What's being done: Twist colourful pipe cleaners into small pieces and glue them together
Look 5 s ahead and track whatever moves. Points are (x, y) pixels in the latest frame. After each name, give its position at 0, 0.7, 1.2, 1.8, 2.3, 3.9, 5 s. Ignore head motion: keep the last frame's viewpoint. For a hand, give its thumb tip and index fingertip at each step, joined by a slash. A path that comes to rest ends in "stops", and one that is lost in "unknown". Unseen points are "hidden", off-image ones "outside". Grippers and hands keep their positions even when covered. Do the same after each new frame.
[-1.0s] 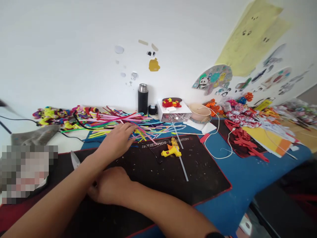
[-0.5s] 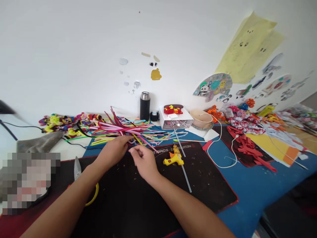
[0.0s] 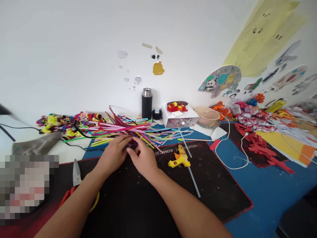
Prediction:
bunch of colourful pipe cleaners: (126, 130) (130, 131) (138, 130) (136, 131) (138, 130) hidden (134, 129)
left hand: (127, 145)/(134, 139) (125, 141)/(131, 135) (137, 122)/(139, 111) (130, 124)/(133, 123) (134, 125)/(138, 118) unknown
right hand: (128, 149)/(132, 138) (130, 151)/(129, 149) (114, 172)/(113, 171) (108, 183)/(109, 179) (107, 187)/(110, 182) (117, 171)/(117, 170) (140, 139)/(143, 133)

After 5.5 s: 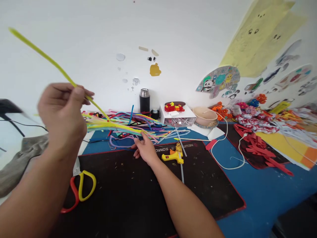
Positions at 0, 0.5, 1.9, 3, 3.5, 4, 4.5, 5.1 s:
yellow pipe cleaner: hidden hidden (129, 142) (125, 150) (116, 164) (119, 165) (118, 167) (116, 160)
right hand: (133, 138)/(139, 131) (132, 138)/(131, 139) (144, 129)/(141, 139) (147, 130)/(137, 136) (117, 151)/(111, 160) (115, 153)/(112, 168) (113, 154)/(113, 172) (114, 154)/(113, 162)

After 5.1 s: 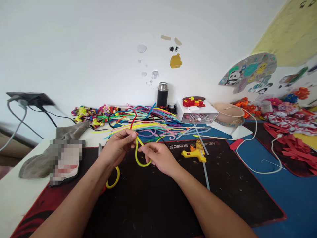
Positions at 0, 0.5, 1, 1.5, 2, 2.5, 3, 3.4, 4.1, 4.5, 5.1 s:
yellow pipe cleaner: (141, 152) (137, 138) (134, 142) (133, 137) (135, 138) (137, 138) (137, 138) (135, 137) (135, 132) (135, 135) (139, 138)
left hand: (139, 135)/(136, 137) (125, 126)/(122, 129) (127, 127)/(122, 129) (120, 123)/(115, 127) (123, 125)/(119, 128) (123, 124)/(119, 127) (123, 125)/(119, 127) (123, 125)/(119, 127) (136, 131)/(139, 130) (135, 130)/(137, 132) (141, 135)/(138, 141)
right hand: (140, 146)/(137, 154) (147, 141)/(146, 140) (142, 147)/(139, 147) (141, 147)/(145, 135) (138, 151)/(141, 143) (140, 149)/(142, 153) (143, 145)/(143, 155) (143, 144)/(140, 149) (147, 140)/(143, 149) (144, 144)/(142, 153) (151, 137)/(147, 144)

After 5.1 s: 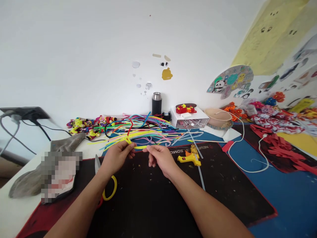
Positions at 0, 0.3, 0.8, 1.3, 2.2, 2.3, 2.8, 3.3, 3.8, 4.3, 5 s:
yellow pipe cleaner: (136, 146) (140, 145) (143, 147) (142, 148) (139, 153) (139, 154) (139, 153) (141, 158) (144, 157) (147, 154) (147, 150)
left hand: (138, 143)/(135, 149) (138, 143)/(138, 144) (143, 146)/(142, 148) (145, 148)/(143, 155) (145, 152)/(141, 155) (145, 153)/(142, 155) (144, 151)/(139, 155) (147, 155)/(142, 162) (150, 153)/(149, 163) (151, 152)/(149, 162) (148, 155)/(145, 162)
right hand: (147, 144)/(144, 151) (144, 146)/(144, 151) (147, 144)/(148, 151) (147, 145)/(147, 152) (135, 158)/(137, 164) (135, 158)/(136, 165) (141, 150)/(142, 154) (142, 152)/(143, 153) (145, 147)/(147, 150) (147, 144)/(149, 148) (149, 144)/(150, 148)

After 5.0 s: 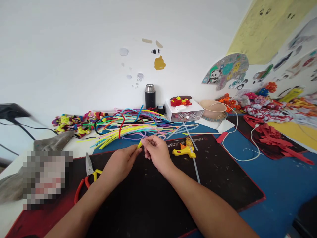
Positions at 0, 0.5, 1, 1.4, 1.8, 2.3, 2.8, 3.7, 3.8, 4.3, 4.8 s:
yellow pipe cleaner: (140, 145) (138, 143) (140, 149) (140, 151) (137, 157) (130, 143) (130, 142) stops
left hand: (141, 151)/(139, 158) (139, 144)/(138, 155) (145, 153)/(138, 165) (144, 154)/(141, 163) (142, 149)/(143, 159) (137, 143)/(134, 149) (134, 141)/(134, 145) (135, 141)/(135, 146) stops
right hand: (141, 139)/(143, 144) (138, 140)/(135, 145) (140, 138)/(138, 147) (140, 139)/(137, 148) (139, 140)/(137, 149) (141, 137)/(135, 144) (135, 142)/(136, 153) (134, 145)/(136, 152) (134, 145)/(135, 152) stops

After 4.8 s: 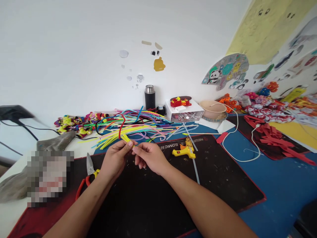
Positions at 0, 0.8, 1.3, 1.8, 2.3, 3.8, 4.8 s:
yellow pipe cleaner: (128, 140) (127, 141) (127, 144) (130, 145) (131, 149) (137, 146) (138, 148)
left hand: (136, 143)/(135, 146) (132, 143)/(133, 143) (130, 141)/(128, 145) (133, 144)/(132, 149) (136, 152)/(132, 160) (137, 147)/(134, 157) (141, 144)/(129, 158)
right hand: (132, 146)/(134, 154) (132, 147)/(136, 157) (130, 150)/(134, 153) (131, 150)/(136, 150) (131, 151)/(137, 151) (139, 139)/(139, 145) (138, 142)/(143, 156)

